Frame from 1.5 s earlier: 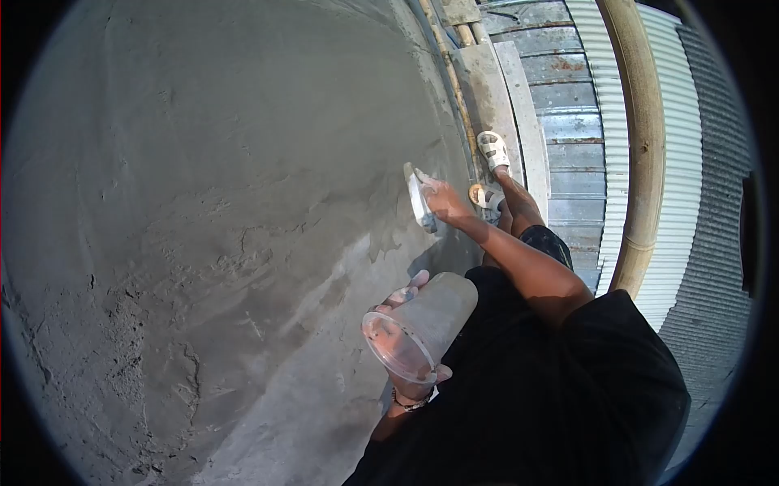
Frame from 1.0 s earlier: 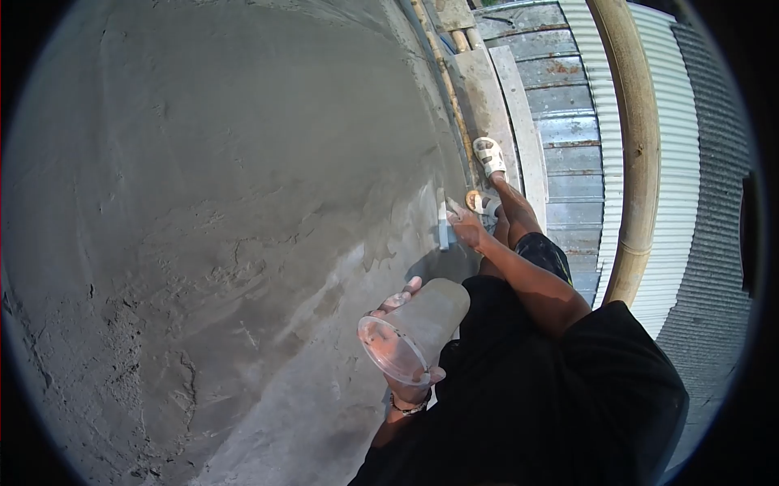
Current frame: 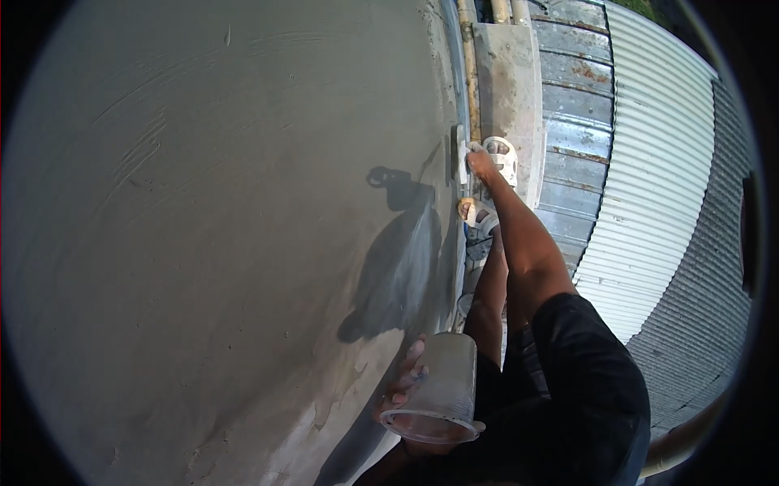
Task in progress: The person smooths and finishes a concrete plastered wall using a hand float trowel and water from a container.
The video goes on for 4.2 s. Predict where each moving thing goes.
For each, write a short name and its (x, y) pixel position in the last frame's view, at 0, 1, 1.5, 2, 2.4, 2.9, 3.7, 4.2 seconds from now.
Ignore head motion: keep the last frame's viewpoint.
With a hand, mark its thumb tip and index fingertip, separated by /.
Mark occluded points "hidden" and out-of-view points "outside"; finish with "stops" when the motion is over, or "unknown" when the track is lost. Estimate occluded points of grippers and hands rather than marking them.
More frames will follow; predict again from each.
clear plastic cup: (435, 391) (419, 485) outside outside outside outside (358, 468) (334, 459)
hand float trowel: (461, 154) (431, 210) (347, 447) (375, 308) (405, 407) (383, 460) (553, 338) (547, 329)
left hand: (490, 415)/(410, 375) outside/(390, 479) outside outside outside outside outside/(329, 444) outside/(303, 425)
right hand: (466, 153)/(458, 147) (432, 204)/(424, 196) (369, 453)/(354, 433) (387, 308)/(383, 278) (404, 412)/(408, 384) (385, 466)/(371, 446) (575, 349)/(575, 316) (573, 340)/(571, 308)

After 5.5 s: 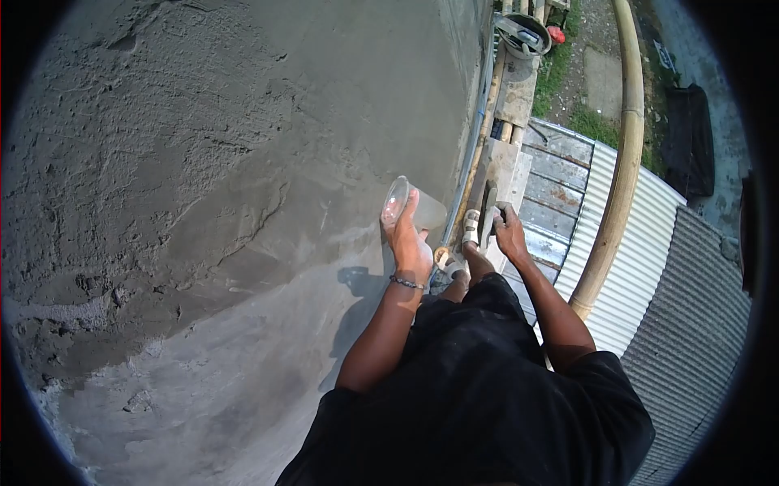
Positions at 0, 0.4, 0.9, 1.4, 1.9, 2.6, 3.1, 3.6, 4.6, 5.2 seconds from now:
clear plastic cup: (413, 207) (416, 206) (400, 264) (379, 309) (375, 323) (387, 319) (383, 317) (391, 324) (402, 330) (392, 345)
hand float trowel: (488, 215) (490, 216) (433, 209) (409, 246) (409, 232) (386, 266) (428, 207) (431, 223) (379, 272) (376, 276)
left hand: (413, 195)/(395, 197) (412, 191)/(395, 197) (419, 271)/(385, 249) (410, 327)/(360, 290) (395, 345)/(363, 315) (413, 346)/(359, 298) (410, 344)/(358, 298) (419, 348)/(367, 300) (431, 365)/(378, 298) (419, 385)/(376, 333)
right hand: (496, 215)/(496, 204) (497, 214)/(498, 204) (442, 202)/(440, 188) (417, 241)/(413, 227) (417, 224)/(415, 213) (393, 274)/(390, 266) (428, 197)/(419, 198) (434, 210)/(422, 204) (392, 266)/(381, 255) (387, 273)/(373, 264)

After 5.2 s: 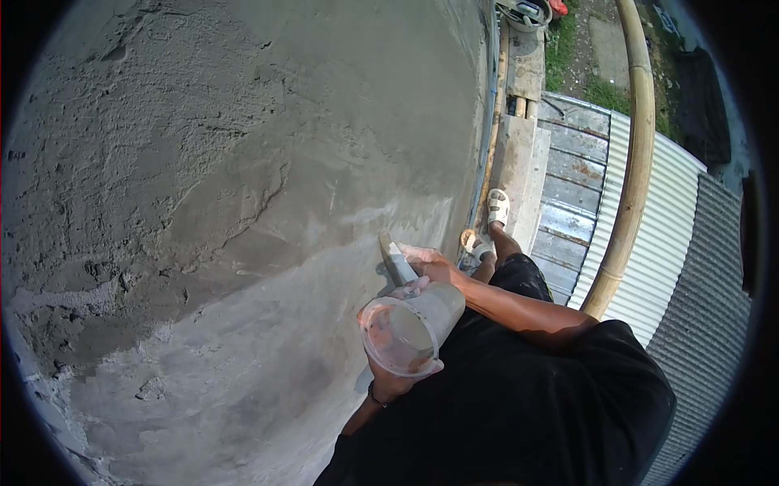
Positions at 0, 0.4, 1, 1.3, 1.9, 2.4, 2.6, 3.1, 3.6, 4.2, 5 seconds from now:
clear plastic cup: (411, 327) (410, 324) (408, 276) (412, 201) (382, 149) (397, 244) (376, 297) (379, 329) (389, 331) (408, 309) (413, 167)
hand float trowel: (396, 259) (408, 177) (400, 220) (473, 233) (490, 202) (428, 152) (381, 163) (393, 137) (400, 140) (391, 170) (458, 211)
left hand: (440, 369)/(395, 315) (441, 359)/(389, 298) (435, 301)/(389, 257) (442, 210)/(404, 185) (384, 137)/(370, 133) (439, 260)/(382, 220) (418, 318)/(359, 277) (419, 360)/(362, 302) (431, 366)/(374, 303) (438, 337)/(390, 283) (424, 165)/(393, 148)
right hand: (406, 254)/(392, 246) (416, 163)/(414, 144) (423, 237)/(413, 223) (474, 215)/(467, 199) (495, 190)/(488, 173) (437, 148)/(437, 122) (399, 168)/(392, 141) (418, 151)/(405, 120) (420, 161)/(410, 137) (417, 193)/(404, 160) (473, 220)/(463, 194)

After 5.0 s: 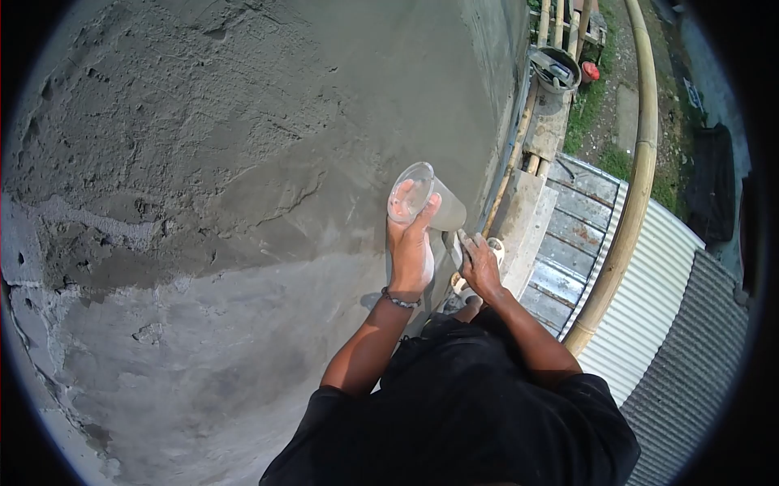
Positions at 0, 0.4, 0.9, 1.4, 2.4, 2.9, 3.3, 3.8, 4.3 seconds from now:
clear plastic cup: (426, 199) (417, 172) (417, 171) (417, 170) (355, 282) (363, 301) (361, 327) (358, 339) (368, 366)
hand float trowel: (455, 248) (492, 226) (500, 226) (507, 225) (392, 273) (402, 269) (470, 188) (408, 220) (443, 201)
left hand: (435, 199)/(412, 180) (416, 164)/(399, 156) (407, 155)/(404, 151) (403, 152)/(405, 149) (358, 309)/(330, 262) (363, 333)/(339, 282) (360, 354)/(336, 304) (366, 370)/(348, 321) (377, 406)/(355, 335)
right hand: (466, 258)/(463, 234) (501, 233)/(500, 214) (510, 229)/(508, 209) (516, 228)/(517, 211) (414, 285)/(395, 264) (416, 278)/(404, 257) (475, 185)/(473, 174) (419, 225)/(418, 209) (450, 200)/(447, 186)

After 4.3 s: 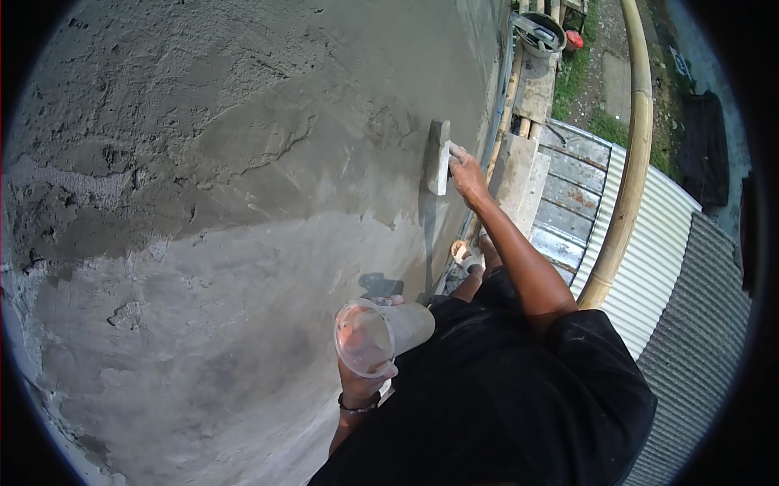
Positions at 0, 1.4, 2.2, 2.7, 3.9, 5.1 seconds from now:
clear plastic cup: (382, 334) (397, 304) (414, 277) (419, 259) (395, 271) (384, 286)
hand float trowel: (441, 157) (394, 232) (427, 182) (413, 231) (393, 247) (379, 237)
left hand: (398, 379)/(363, 301) (409, 345)/(380, 278) (428, 326)/(390, 255) (433, 299)/(386, 225) (402, 309)/(358, 243) (392, 331)/(369, 277)
right hand: (448, 155)/(443, 141) (415, 250)/(402, 225) (441, 202)/(437, 178) (429, 247)/(417, 224) (415, 262)/(398, 244) (416, 249)/(392, 229)

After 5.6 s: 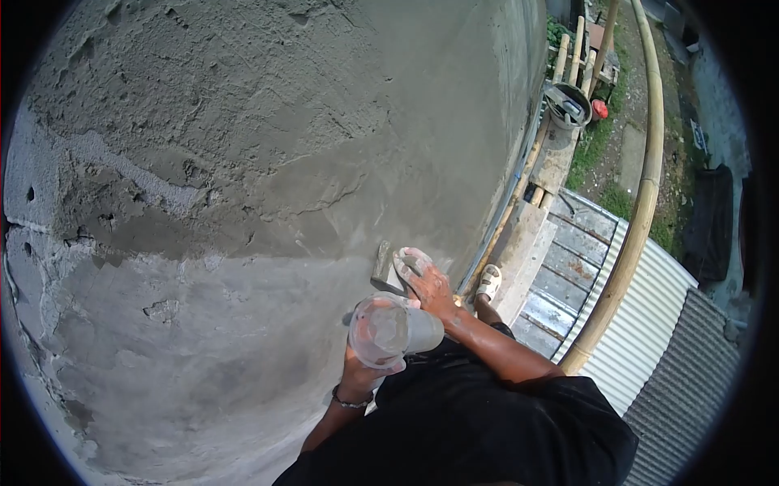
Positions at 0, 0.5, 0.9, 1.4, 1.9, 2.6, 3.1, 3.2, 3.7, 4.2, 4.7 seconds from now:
clear plastic cup: (394, 330) (385, 319) (420, 239) (411, 131) (419, 135) (354, 323) (351, 346) (354, 345) (358, 350) (356, 346) (370, 346)
hand float trowel: (388, 269) (394, 234) (499, 238) (508, 263) (521, 233) (395, 268) (394, 210) (390, 276) (407, 243) (414, 191) (438, 157)
left hand: (399, 372)/(375, 311) (404, 357)/(382, 292) (439, 259)/(419, 220) (419, 109)/(410, 102) (420, 111)/(415, 98) (384, 358)/(343, 291) (382, 381)/(339, 314) (383, 384)/(341, 316) (385, 383)/(348, 326) (375, 375)/(344, 321) (398, 384)/(354, 311)
right hand: (419, 287)/(404, 260) (420, 256)/(402, 228) (510, 244)/(505, 225) (514, 255)/(514, 236) (531, 232)/(520, 223) (419, 291)/(401, 267) (421, 228)/(405, 201) (414, 288)/(398, 269) (426, 260)/(415, 237) (436, 218)/(429, 187) (454, 193)/(447, 159)

